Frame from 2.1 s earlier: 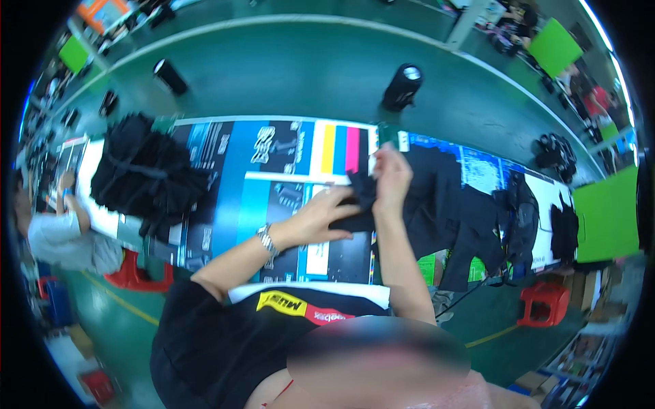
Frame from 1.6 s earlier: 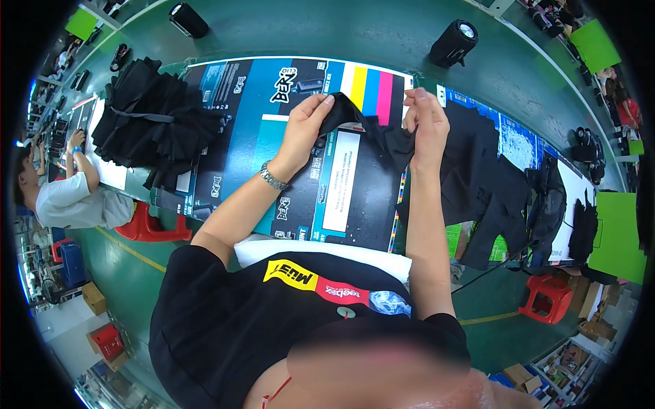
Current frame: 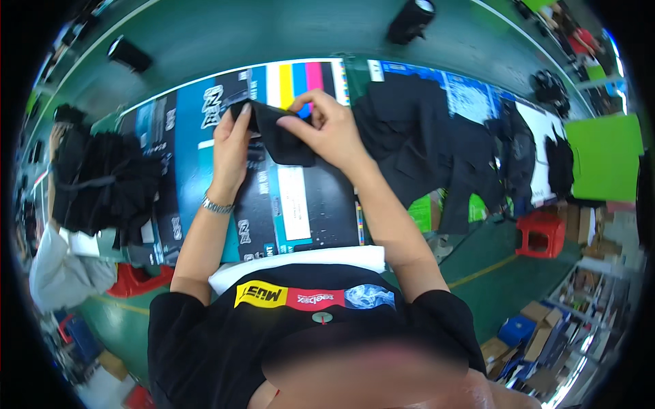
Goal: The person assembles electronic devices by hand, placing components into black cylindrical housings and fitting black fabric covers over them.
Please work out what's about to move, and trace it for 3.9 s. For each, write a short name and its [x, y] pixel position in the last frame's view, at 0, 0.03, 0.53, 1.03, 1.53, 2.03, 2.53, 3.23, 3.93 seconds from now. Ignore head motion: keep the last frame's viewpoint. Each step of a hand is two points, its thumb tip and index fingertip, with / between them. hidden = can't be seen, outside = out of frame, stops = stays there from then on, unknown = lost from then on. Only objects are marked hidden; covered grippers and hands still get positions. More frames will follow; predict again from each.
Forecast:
black fabric cover: [278, 133] [274, 133] [275, 132] [280, 137] [276, 133] [289, 118] [292, 116] [297, 117] [288, 115]
left hand: [250, 109]/[259, 105] [247, 107]/[256, 105] [260, 107]/[261, 104] [270, 114]/[268, 111] [248, 118]/[253, 107] [253, 125]/[256, 109] [266, 117]/[270, 105] [268, 115]/[269, 104] [258, 108]/[272, 103]
right hand: [284, 125]/[300, 113] [287, 124]/[300, 113] [295, 120]/[308, 114] [292, 125]/[311, 118] [286, 126]/[308, 121] [319, 106]/[332, 98] [310, 111]/[301, 103] [314, 107]/[304, 102] [313, 104]/[309, 114]

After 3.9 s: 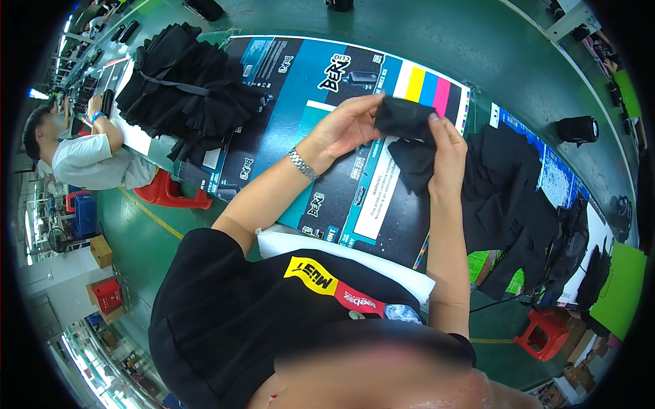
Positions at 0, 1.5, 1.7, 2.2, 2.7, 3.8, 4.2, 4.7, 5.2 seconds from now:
black cylindrical speaker: [339, 4] [339, 4] [339, 4] [339, 4] [339, 4] [427, 15] [445, 21] [448, 24] [450, 4]
black fabric cover: [404, 118] [422, 203] [412, 170] [415, 122] outside [441, 9] [446, 24] [448, 28] [454, 7]
black fabric cover: [413, 164] hidden hidden [436, 179] [441, 39] [456, 50] [470, 67] [467, 74] [451, 54]
left hand: [380, 97]/[394, 99] [373, 213]/[399, 209] [403, 148]/[403, 162] [368, 78]/[378, 85] outside outside [433, 4]/[428, 9] outside outside
right hand: [430, 118]/[423, 126] [468, 200]/[435, 183] [468, 153]/[429, 150] [449, 115]/[430, 101] outside [457, 10]/[452, 12] [463, 29]/[458, 31] [461, 41]/[463, 41] [472, 0]/[457, 13]

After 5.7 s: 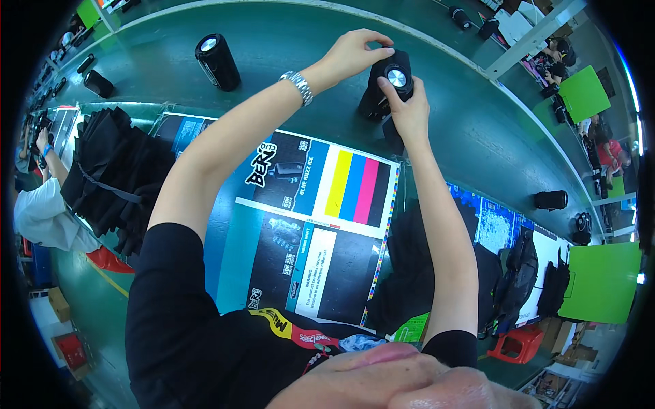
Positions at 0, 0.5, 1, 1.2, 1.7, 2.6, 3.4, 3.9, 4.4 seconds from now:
black cylindrical speaker: [385, 88] [396, 98] [401, 97] [412, 103] [425, 109] [441, 162] stops
black fabric cover: [389, 74] [406, 83] [408, 84] [419, 90] [425, 110] [441, 162] stops
black fabric cover: [393, 135] [409, 129] [444, 135] hidden hidden [300, 157] [309, 150] [250, 184] [309, 129]
left hand: [392, 52]/[390, 45] [424, 64]/[415, 57] [399, 29]/[405, 40] [417, 49]/[433, 74] [414, 71]/[425, 89] [286, 131]/[291, 130] [294, 153]/[297, 137] [257, 141]/[265, 149] [284, 109]/[301, 107]
right hand: [378, 81]/[402, 79] [397, 77]/[411, 85] [441, 90]/[437, 96] [442, 62]/[425, 67] [441, 90]/[435, 96] [322, 143]/[319, 138] [314, 160]/[331, 156] [275, 185]/[278, 166] [337, 101]/[337, 99]

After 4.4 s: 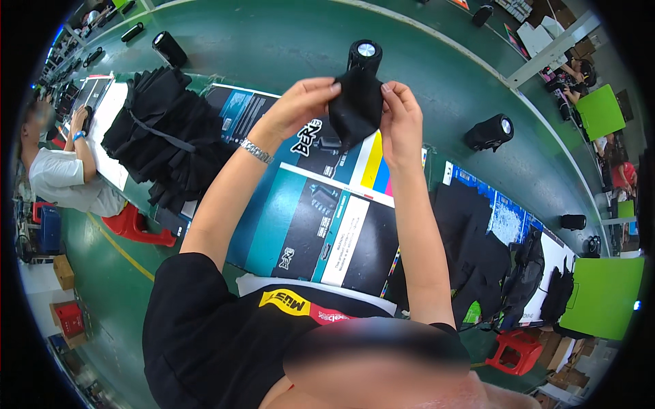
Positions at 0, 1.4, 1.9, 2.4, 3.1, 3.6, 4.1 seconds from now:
black cylindrical speaker: [363, 59] [386, 88] [406, 90] [408, 93] [415, 78] [410, 98] [416, 98]
black fabric cover: [356, 107] [390, 73] [404, 91] [406, 93] [415, 74] [412, 91] [421, 85]
left hand: [337, 88]/[350, 89] [406, 54]/[411, 64] [398, 75]/[399, 81] [400, 71]/[397, 79] [387, 64]/[382, 62] [431, 72]/[424, 69] [446, 78]/[436, 71]
right hand: [382, 86]/[382, 85] [415, 75]/[412, 78] [420, 97]/[418, 99] [421, 109]/[422, 109] [421, 75]/[431, 69] [409, 91]/[425, 86] [425, 87]/[429, 80]

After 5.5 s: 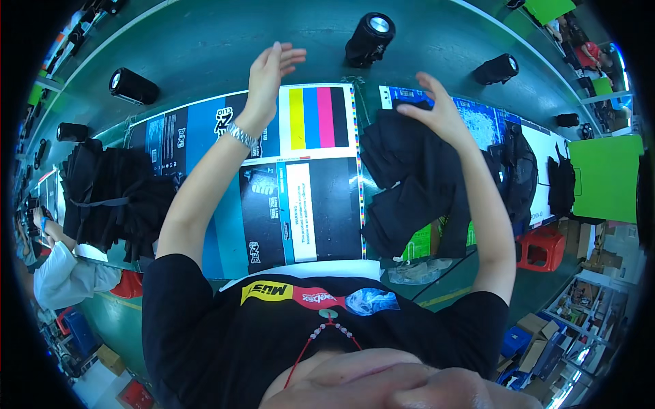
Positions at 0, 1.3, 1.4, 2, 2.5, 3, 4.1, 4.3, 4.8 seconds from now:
black fabric cover: [397, 138] [400, 103] [361, 126] [317, 170] [316, 180] [289, 148] [282, 152] [301, 158] [290, 144]
black fabric cover: hidden hidden hidden hidden hidden [358, 163] [342, 221] [340, 222] [335, 220]
left hand: [278, 43]/[292, 45] [277, 139]/[290, 137] [278, 139]/[287, 132] [301, 151]/[296, 134] [299, 158]/[288, 125] [254, 132]/[260, 128] [282, 141]/[267, 117] [300, 154]/[288, 122] [277, 141]/[272, 123]
right hand: [402, 107]/[418, 73] [422, 106]/[416, 102] [375, 109]/[375, 110] [306, 142]/[321, 137] [306, 158]/[316, 156] [363, 123]/[381, 137] [300, 170]/[318, 167] [302, 167]/[330, 169] [305, 161]/[319, 160]

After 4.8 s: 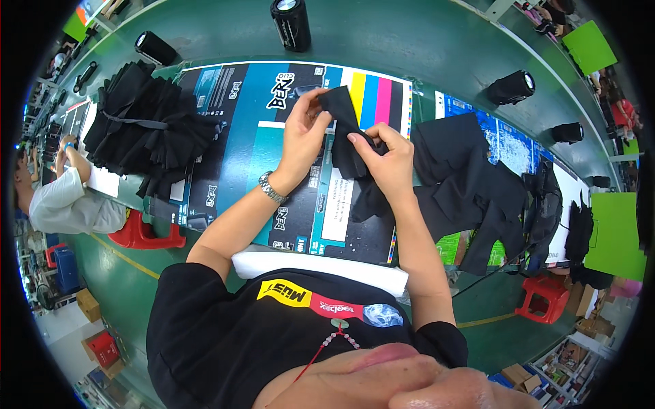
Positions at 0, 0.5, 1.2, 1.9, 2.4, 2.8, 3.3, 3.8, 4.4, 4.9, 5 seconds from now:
black fabric cover: [343, 118] [352, 115] [379, 132] [336, 141] [364, 162] [377, 181] [362, 176] [339, 123] [407, 84] [414, 39] [422, 40]
black fabric cover: [370, 202] [371, 188] [375, 195] [379, 201] [405, 207] [409, 212] [407, 219] [380, 196] [429, 149] [413, 86] [425, 92]
black fabric cover: hidden hidden hidden [320, 188] [326, 198] [328, 202] [325, 206] [323, 190] [327, 193] stops
left hand: [331, 111]/[330, 93] [334, 120]/[338, 103] [360, 137]/[363, 125] [320, 115]/[322, 100] [345, 149]/[357, 137] [347, 168]/[362, 175] [328, 121]/[359, 146] [323, 110]/[338, 101] [375, 49]/[379, 56] [397, 19]/[399, 24] [406, 31]/[408, 36]
right hand: [354, 136]/[368, 139] [367, 131]/[386, 129] [399, 121]/[392, 111] [348, 150]/[338, 145] [379, 150]/[367, 146] [411, 146]/[387, 153] [430, 141]/[378, 143] [372, 140]/[349, 134] [440, 65]/[435, 66] [438, 31]/[436, 36] [440, 49]/[434, 47]

